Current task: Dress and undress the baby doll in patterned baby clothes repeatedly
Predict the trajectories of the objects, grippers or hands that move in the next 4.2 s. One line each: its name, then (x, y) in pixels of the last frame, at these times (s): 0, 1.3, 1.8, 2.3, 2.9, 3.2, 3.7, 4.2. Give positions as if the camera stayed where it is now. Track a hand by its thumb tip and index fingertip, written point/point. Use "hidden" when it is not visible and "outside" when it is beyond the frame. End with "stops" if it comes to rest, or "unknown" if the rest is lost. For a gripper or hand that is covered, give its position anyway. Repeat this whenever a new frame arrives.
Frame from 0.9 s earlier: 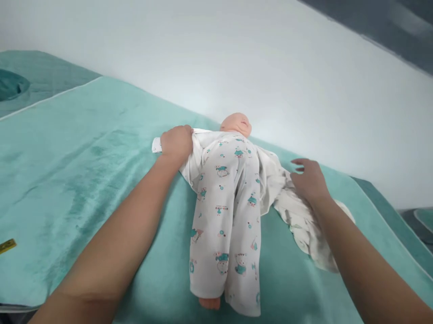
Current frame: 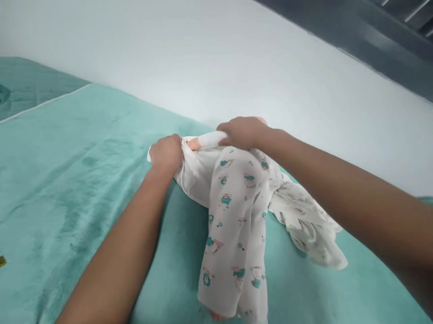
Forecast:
baby doll with white cloth body: (237, 153) (232, 167) (222, 166) (217, 165) (230, 165) (228, 168) stops
white baby shirt with teal print: (200, 171) (261, 185) (262, 186) (256, 188) (268, 199) stops
white baby pants with teal print: (237, 225) (237, 225) (237, 225) (237, 225) (237, 225) (231, 228) (231, 236) (224, 250)
left hand: (178, 143)/(179, 146) (248, 155)/(246, 151) (251, 158)/(253, 153) (244, 147)/(246, 143) (244, 157)/(236, 144) (235, 170)/(218, 147) (228, 196)/(218, 174) (210, 225)/(204, 208)
right hand: (218, 145)/(222, 138) (269, 166)/(265, 159) (276, 168)/(272, 158) (283, 171)/(283, 163) (266, 161)/(262, 155) (240, 169)/(241, 158) (256, 169)/(259, 177) (246, 216)/(255, 215)

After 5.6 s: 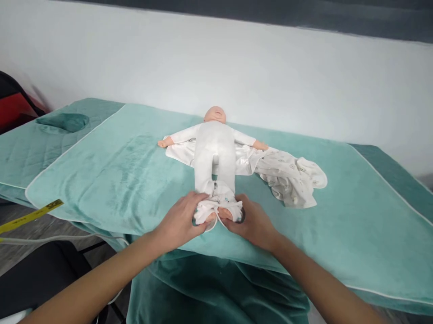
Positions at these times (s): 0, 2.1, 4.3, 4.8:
baby doll with white cloth body: (215, 147) (149, 128) stops
white baby shirt with teal print: (244, 160) (244, 160) outside hidden
white baby pants with teal print: (217, 207) (173, 196) (63, 314) (89, 286)
left hand: (209, 221)/(209, 198) (135, 127)/(139, 134) (91, 313)/(72, 309) unknown
right hand: (222, 219)/(230, 210) (167, 107)/(173, 115) outside (289, 190)/(289, 181)

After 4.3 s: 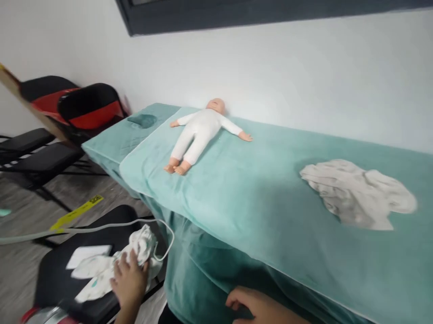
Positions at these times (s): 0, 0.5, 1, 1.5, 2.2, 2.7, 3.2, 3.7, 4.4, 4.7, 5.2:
white baby pants with teal print: (135, 252) (147, 237) stops
cream baby shirt with faint print: (355, 192) (355, 192) (345, 185) (336, 148) (312, 154) (274, 136) (275, 144) (274, 160) (283, 148) (277, 165) (279, 132)
cream baby pants with faint print: (382, 191) (382, 191) (351, 201) (297, 179) (284, 197) (282, 201) (419, 231) stops
right hand: outside/(227, 311) (351, 202)/(353, 194) (383, 156)/(376, 160) outside (414, 133)/(403, 127) (283, 212)/(278, 208) (352, 191)/(348, 183) (298, 127)/(294, 128) (322, 99)/(315, 104) (329, 108)/(316, 100) (374, 117)/(350, 103)

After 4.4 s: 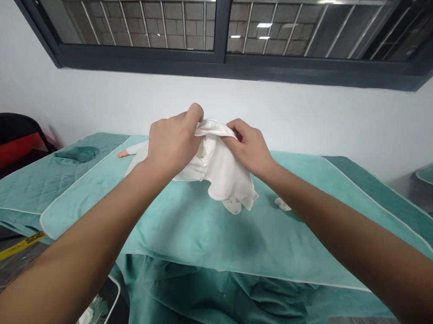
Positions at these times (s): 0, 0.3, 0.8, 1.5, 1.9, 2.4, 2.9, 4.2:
cream baby shirt with faint print: (220, 165) (219, 178) (217, 153) (220, 174) (216, 192) (219, 187) (219, 188) (215, 187)
left hand: (199, 132)/(200, 122) (199, 131)/(208, 125) (192, 139)/(195, 134) (180, 157)/(174, 156) (194, 170)/(193, 159) (204, 172)/(202, 160) (203, 173)/(206, 171) (169, 184)/(170, 170)
right hand: (222, 134)/(222, 137) (230, 139)/(223, 133) (257, 141)/(246, 132) (263, 153)/(260, 156) (236, 169)/(231, 162) (223, 171)/(227, 160) (223, 173)/(223, 168) (210, 206)/(207, 207)

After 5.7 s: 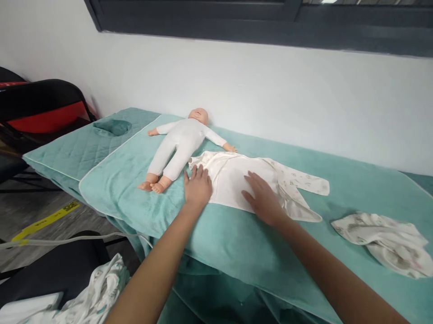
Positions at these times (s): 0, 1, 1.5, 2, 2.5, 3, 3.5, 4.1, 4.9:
baby doll with white cloth body: (185, 138) (181, 135) (219, 136) (259, 174) (255, 178) (259, 177) (256, 180) (260, 175) (256, 175)
cream baby shirt with faint print: (238, 182) (279, 200) (279, 200) (279, 200) (210, 188) (227, 189) (223, 187) (219, 182) (217, 181)
left hand: (206, 179)/(209, 172) (172, 136)/(178, 139) (208, 146)/(209, 138) (247, 172)/(247, 177) (229, 172)/(233, 171) (208, 162)/(211, 160) (224, 163)/(224, 165) (218, 164)/(216, 163) (220, 164)/(219, 159)

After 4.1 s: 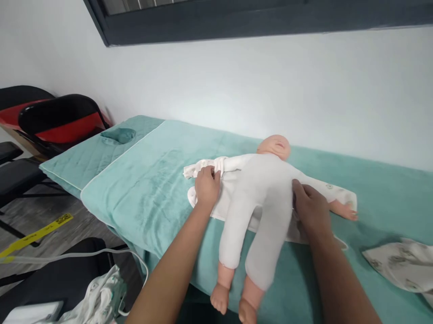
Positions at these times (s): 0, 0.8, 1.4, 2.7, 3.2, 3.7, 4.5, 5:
baby doll with white cloth body: (265, 186) (260, 186) (253, 189) (252, 196) (257, 191) (253, 191) stops
cream baby shirt with faint print: (225, 189) (222, 187) (219, 175) (241, 197) (246, 193) (242, 185) stops
left hand: (217, 173)/(216, 172) (220, 173)/(218, 167) (245, 176)/(249, 171) (255, 158)/(242, 156) (276, 152)/(278, 156) (219, 212)/(237, 196) (203, 191)/(202, 176) (186, 168)/(188, 158)
right hand: (293, 180)/(288, 193) (276, 186)/(288, 179) (267, 188)/(273, 181) (268, 188)/(275, 180) (271, 188)/(281, 180) (271, 188)/(279, 180) (279, 186)/(272, 190) (278, 185)/(271, 191)

